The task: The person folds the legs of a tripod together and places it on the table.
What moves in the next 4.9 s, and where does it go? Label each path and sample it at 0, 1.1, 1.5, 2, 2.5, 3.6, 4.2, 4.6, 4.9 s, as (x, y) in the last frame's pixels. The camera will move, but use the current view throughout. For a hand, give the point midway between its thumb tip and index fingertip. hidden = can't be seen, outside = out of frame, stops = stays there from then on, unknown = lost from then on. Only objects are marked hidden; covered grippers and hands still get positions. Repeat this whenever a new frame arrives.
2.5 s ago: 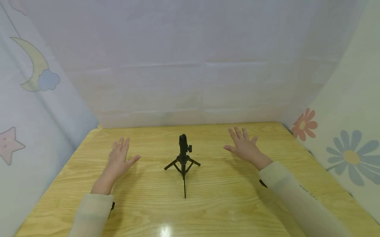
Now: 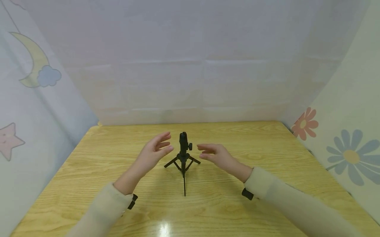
left hand: (175, 140) (187, 138) stops
right hand: (202, 151) (196, 155) (194, 157) (193, 159) stops

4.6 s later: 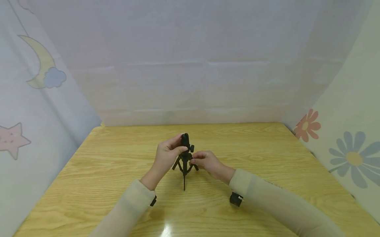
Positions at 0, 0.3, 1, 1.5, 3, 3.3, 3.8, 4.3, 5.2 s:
left hand: (189, 141) (189, 140) (191, 140) (192, 140) (187, 164) stops
right hand: (194, 161) (193, 161) (193, 160) (195, 160) (199, 169) (199, 168) (198, 168) (196, 168) (194, 168)

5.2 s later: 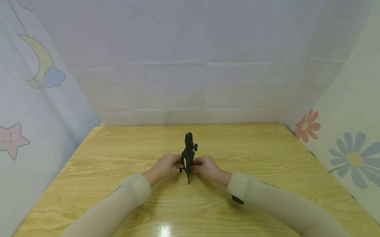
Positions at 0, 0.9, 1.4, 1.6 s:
right hand: (193, 168) (198, 175) (200, 176) (201, 176)

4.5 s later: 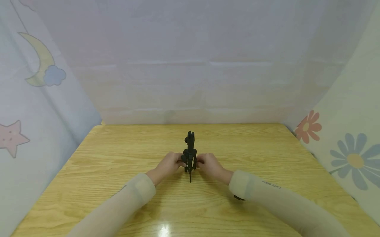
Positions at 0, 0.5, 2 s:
right hand: (199, 165) (196, 165) (201, 174)

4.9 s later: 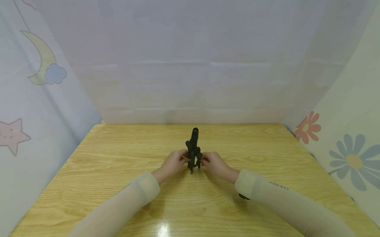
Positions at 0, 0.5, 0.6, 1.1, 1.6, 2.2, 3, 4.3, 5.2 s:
small black tripod: (194, 151) (194, 151) (194, 151) (194, 152) (194, 151) (195, 151) (195, 150) (191, 152) (189, 158)
left hand: (195, 159) (195, 159) (195, 158) (196, 159) (195, 160) (190, 152) (195, 134) (187, 142) (175, 154)
right hand: (203, 162) (203, 161) (202, 161) (201, 161) (196, 165) (196, 167) (195, 166) (203, 167) (210, 163)

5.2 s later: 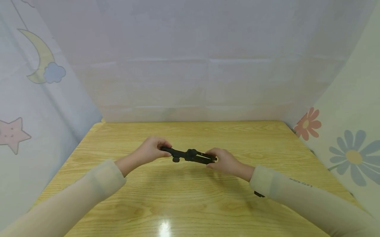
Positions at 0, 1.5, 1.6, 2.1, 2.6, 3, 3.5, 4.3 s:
left hand: (175, 152) (176, 162) stops

